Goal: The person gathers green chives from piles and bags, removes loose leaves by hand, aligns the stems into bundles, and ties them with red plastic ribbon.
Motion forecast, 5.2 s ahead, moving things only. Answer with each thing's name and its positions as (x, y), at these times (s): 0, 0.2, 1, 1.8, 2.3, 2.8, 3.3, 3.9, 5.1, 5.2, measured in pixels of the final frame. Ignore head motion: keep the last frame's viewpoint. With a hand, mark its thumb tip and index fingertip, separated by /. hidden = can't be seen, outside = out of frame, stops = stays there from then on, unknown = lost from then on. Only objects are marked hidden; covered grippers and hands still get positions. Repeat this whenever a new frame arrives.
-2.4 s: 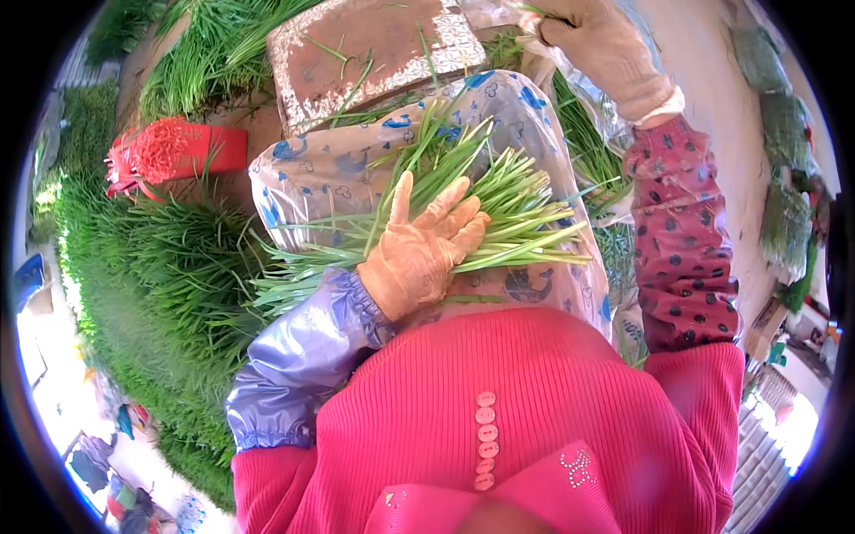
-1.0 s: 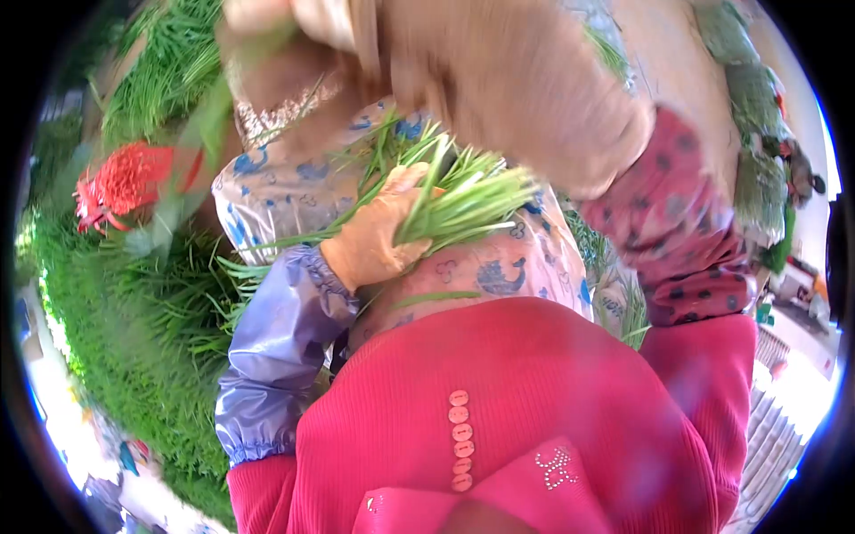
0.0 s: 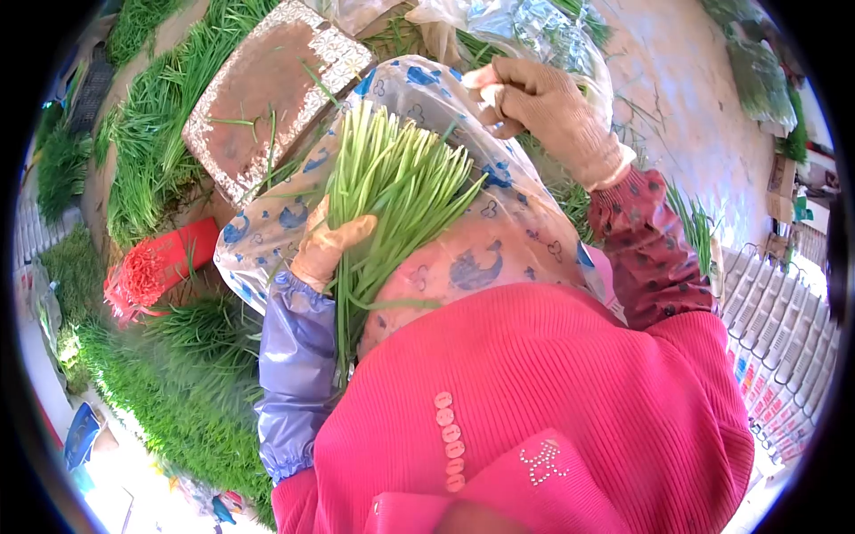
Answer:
bunch of green chives: (377, 220) (375, 221) (377, 228) (371, 234) (360, 233) (357, 238) (367, 231) (372, 235) (345, 274) (341, 275)
left hand: (372, 220)/(370, 184) (366, 231)/(365, 192) (358, 220)/(373, 193) (332, 237)/(362, 216) (324, 258)/(349, 219) (332, 263)/(356, 213) (339, 263)/(372, 218) (333, 265)/(369, 224) (387, 319)/(341, 245) (376, 325)/(329, 234)
right hand: (496, 101)/(475, 85) (492, 144)/(469, 97) (505, 179)/(493, 149) (618, 138)/(616, 127) (464, 210)/(441, 165) (418, 206)/(403, 171) (436, 172)/(416, 148) (542, 78)/(530, 57) (401, 282)/(335, 133) (381, 255)/(325, 148)

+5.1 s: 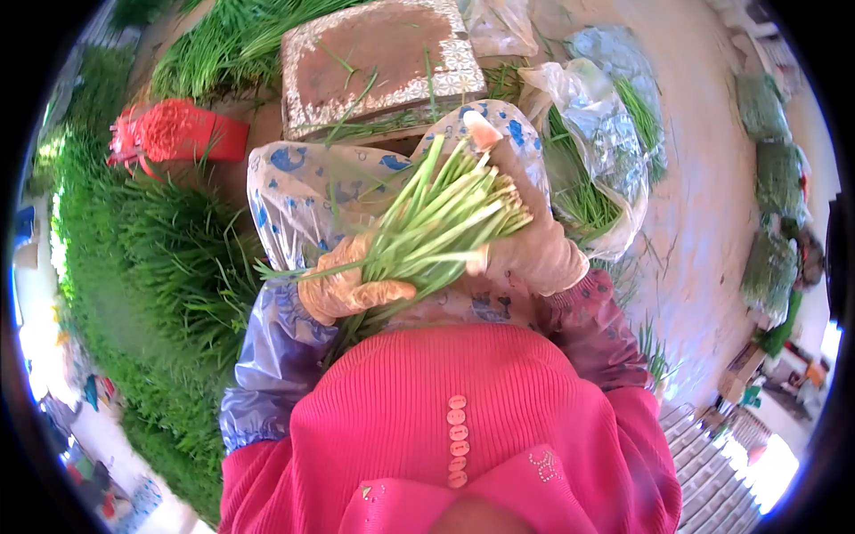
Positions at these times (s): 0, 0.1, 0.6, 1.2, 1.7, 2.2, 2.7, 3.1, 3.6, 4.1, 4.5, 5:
bunch of green chives: (407, 247) (405, 246) (399, 268) (417, 214) outside (626, 18) (575, 64) (452, 112) (470, 126) outside (276, 61) (328, 78)
left hand: (406, 306)/(415, 221) (407, 304)/(408, 206) (421, 260)/(432, 196) (360, 217)/(363, 153) (330, 197)/(309, 140) (312, 193)/(319, 168) (323, 153)/(318, 121) (304, 119)/(291, 59) (187, 88)/(165, 45) (388, 273)/(415, 150) (305, 169)/(515, 84) (339, 132)/(423, 82)
right hand: (470, 278)/(473, 135) (462, 249)/(455, 140) (445, 213)/(438, 151) (523, 80)/(513, 72) unknown

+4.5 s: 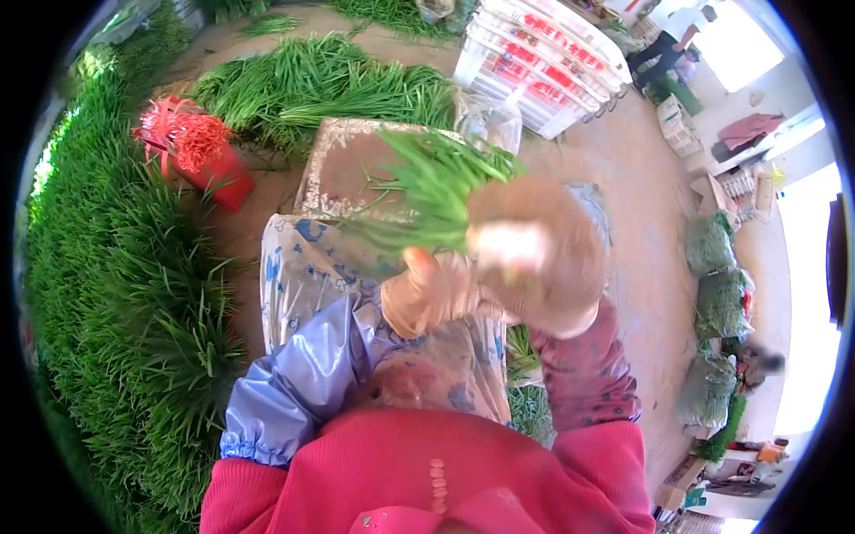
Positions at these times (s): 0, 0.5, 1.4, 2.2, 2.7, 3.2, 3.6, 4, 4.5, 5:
bunch of green chives: (454, 198) (411, 197) (391, 210) (365, 216) (359, 216) (369, 208) (431, 204) (432, 109) (398, 101) (398, 130)
left hand: (419, 253)/(517, 237) (403, 236)/(457, 220) (390, 246)/(429, 233) (376, 238)/(405, 227) (368, 242)/(404, 221) (376, 249)/(407, 233) (411, 294)/(429, 265) (417, 242)/(428, 201) (388, 150)/(396, 124) (372, 117)/(390, 115)
right hand: (475, 249)/(482, 231) (402, 364)/(400, 347) (465, 214)/(462, 199) (404, 251)/(420, 246) (398, 285)/(410, 282) (428, 270)/(441, 274) (447, 225)/(416, 203) (425, 174)/(444, 136) (396, 149)/(402, 124) (392, 153)/(393, 127)

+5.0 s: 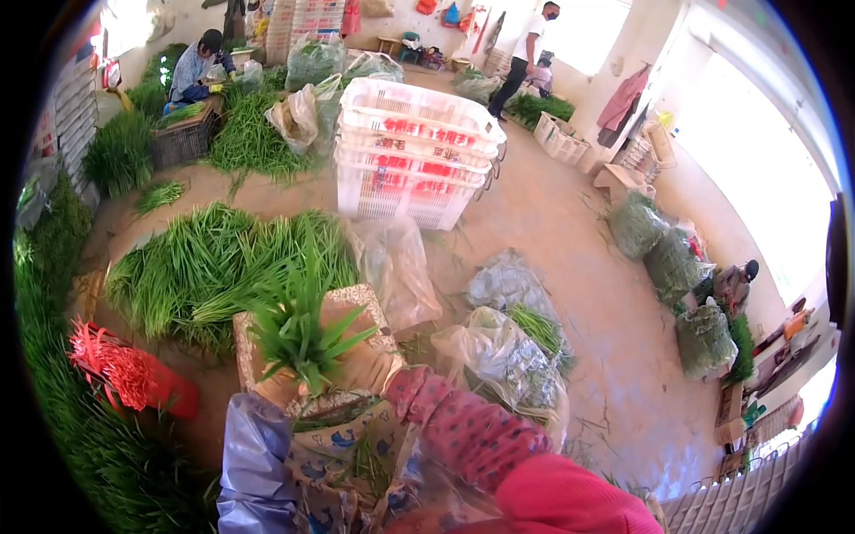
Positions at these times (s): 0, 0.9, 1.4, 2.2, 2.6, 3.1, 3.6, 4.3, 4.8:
bunch of green chives: (305, 340) (359, 343) (412, 371) (456, 390) (440, 426) (360, 478) (274, 457) (307, 497) (335, 528)
few loose chive leaves: hidden hidden hidden hidden hidden hidden hidden (429, 479) (506, 395)
left hand: (275, 334)/(291, 320) (375, 449)/(394, 420) (325, 431)/(310, 415) (313, 457)/(297, 432) (372, 471)/(413, 418) (317, 453)/(335, 431) (276, 481)/(291, 451) outside/(331, 496) outside/(361, 528)
right hand: (310, 370)/(299, 346) (340, 350)/(330, 325) (388, 381)/(385, 349) (472, 360)/(444, 356) (443, 410)/(439, 398) (367, 514)/(356, 513) (387, 463)/(379, 397) (408, 448)/(412, 461) (499, 379)/(494, 381)

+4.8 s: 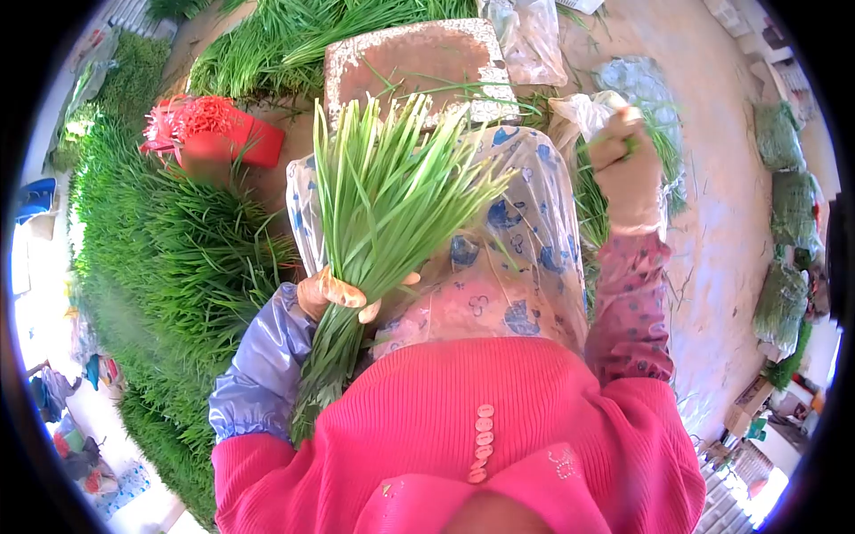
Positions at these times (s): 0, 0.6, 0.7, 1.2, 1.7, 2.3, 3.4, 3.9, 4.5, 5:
bunch of green chives: (367, 254) (378, 262) (373, 259) (354, 245) (307, 147) (351, 125) (308, 197) (382, 212) (373, 229) (390, 220)
few loose chive leaves: (628, 142) (589, 144) (637, 175) (676, 274) hidden hidden (720, 151) hidden hidden hidden
left hand: (360, 306)/(401, 265) (366, 315)/(405, 282) (363, 314)/(400, 275) (345, 297)/(381, 255) (306, 223)/(339, 152) (339, 213)/(407, 140) (288, 279)/(316, 272) (344, 290)/(375, 282) (356, 299)/(383, 283) (376, 318)/(407, 281)
right hand: (624, 117)/(619, 114) (611, 136)/(598, 137) (653, 169)/(642, 173) (668, 272)/(661, 273) (809, 156)/(781, 156) unknown

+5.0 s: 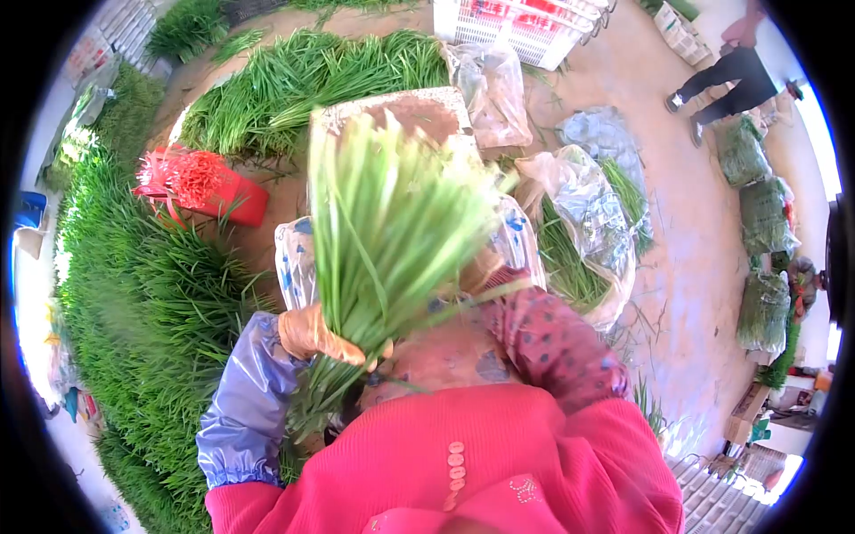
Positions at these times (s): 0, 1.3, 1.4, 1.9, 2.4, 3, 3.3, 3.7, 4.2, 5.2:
bunch of green chives: (371, 280) (445, 319) (453, 317) (445, 312) (444, 312) (438, 311) (730, 152) (707, 144) (479, 266) (391, 234)
left hand: (362, 365)/(388, 333) (439, 318)/(462, 289) (442, 323)/(462, 293) (416, 312)/(449, 289) (430, 285)/(435, 278) (411, 301)/(418, 285) (373, 256)/(381, 244) (384, 269)/(394, 199) (466, 228)/(516, 161) (321, 150)/(330, 103)
right hand: (440, 213)/(401, 231) (511, 262)/(502, 232) (495, 273)/(497, 241) (519, 346)/(521, 272) (474, 277)/(471, 244) (470, 264)/(469, 238) (788, 129)/(784, 111) (736, 32)/(728, 12) (459, 175)/(437, 129) (445, 237)/(429, 222)

